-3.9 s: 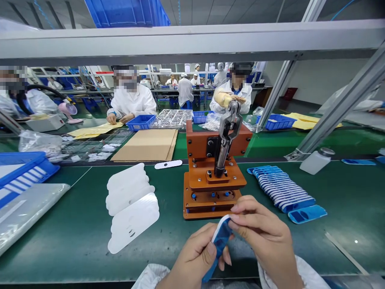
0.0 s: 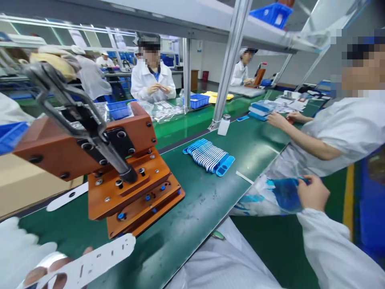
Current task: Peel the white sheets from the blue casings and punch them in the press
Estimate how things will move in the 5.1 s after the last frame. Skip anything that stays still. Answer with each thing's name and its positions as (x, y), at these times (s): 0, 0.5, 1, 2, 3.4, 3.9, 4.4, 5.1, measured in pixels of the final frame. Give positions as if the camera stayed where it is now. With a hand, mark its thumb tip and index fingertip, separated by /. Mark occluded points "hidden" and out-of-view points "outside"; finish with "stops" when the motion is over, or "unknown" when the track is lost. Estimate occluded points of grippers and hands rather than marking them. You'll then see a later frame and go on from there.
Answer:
white oblong casing with black display: hidden (124, 248) (133, 266) (155, 204) (151, 202) (144, 209) (147, 206) (143, 207)
press lever with padded handle: (53, 66) (53, 66) (46, 58) (118, 90) stops
white oblong cover with round hole: hidden hidden hidden hidden outside (119, 252) (127, 245) (149, 265)
right hand: (292, 174)/(297, 179) (253, 176)/(252, 174) outside/(56, 35) (172, 192)/(178, 179) (171, 189)/(176, 171) unknown

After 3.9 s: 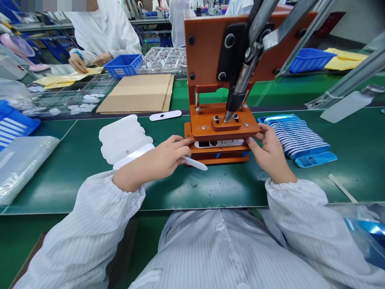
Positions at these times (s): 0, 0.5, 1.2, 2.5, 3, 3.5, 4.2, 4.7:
white oblong cover with round hole: (192, 162) (198, 162) (220, 183) (225, 152) (221, 143) stops
left hand: (185, 157)/(188, 162) (191, 157)/(196, 160) (216, 176)/(218, 168) (198, 161)/(198, 148) (194, 153)/(193, 143) (195, 153)/(196, 144) (194, 153)/(199, 146) (202, 153)/(200, 152)

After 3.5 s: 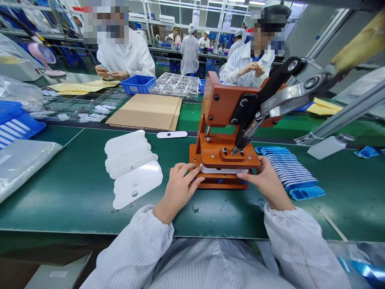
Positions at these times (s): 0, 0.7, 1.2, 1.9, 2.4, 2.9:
left hand: (201, 177)/(202, 168) (200, 177)/(205, 171) (208, 178)/(205, 176) (211, 177)/(209, 171) unknown

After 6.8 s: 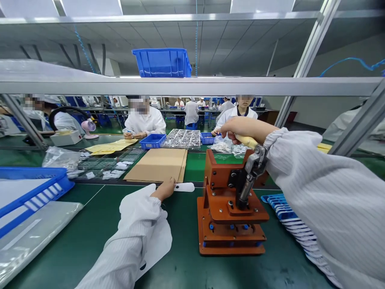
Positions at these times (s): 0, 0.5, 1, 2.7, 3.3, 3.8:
press lever with padded handle: (245, 139) (247, 140) (247, 140) (254, 136) stops
white oblong cover with round hole: (182, 187) (185, 188) (184, 189) (204, 197) stops
left hand: (179, 187)/(177, 184) (178, 189)/(181, 184) (178, 188)/(181, 183) outside outside outside
right hand: (220, 132)/(224, 138) (219, 131)/(223, 137) (219, 130)/(223, 136) outside outside/(326, 279) (311, 283)/outside

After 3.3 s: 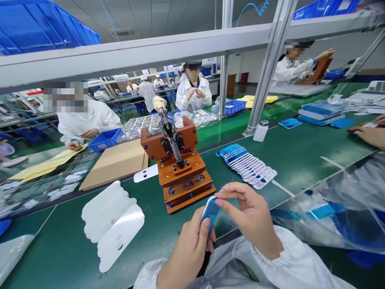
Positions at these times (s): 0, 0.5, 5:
white oblong casing with black display: (209, 215) (208, 215) (174, 213)
left hand: (210, 218)/(216, 221) (210, 214)/(217, 222) (164, 223)/(163, 213)
right hand: (218, 200)/(223, 189) (220, 196)/(221, 199) unknown

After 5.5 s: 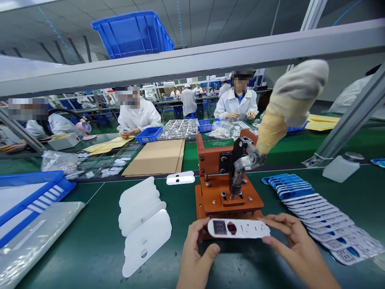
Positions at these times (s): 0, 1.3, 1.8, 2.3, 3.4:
white oblong casing with black display: (239, 229) (230, 215) stops
white oblong cover with round hole: (148, 252) (151, 247) (176, 273) outside (214, 253)
left hand: (215, 237)/(208, 221) (141, 260)/(144, 248) (168, 268)/(172, 263) outside (205, 264)/(204, 238)
right hand: (265, 232)/(270, 218) (259, 218)/(264, 206) (253, 269)/(246, 241) outside/(243, 275) (247, 266)/(239, 237)

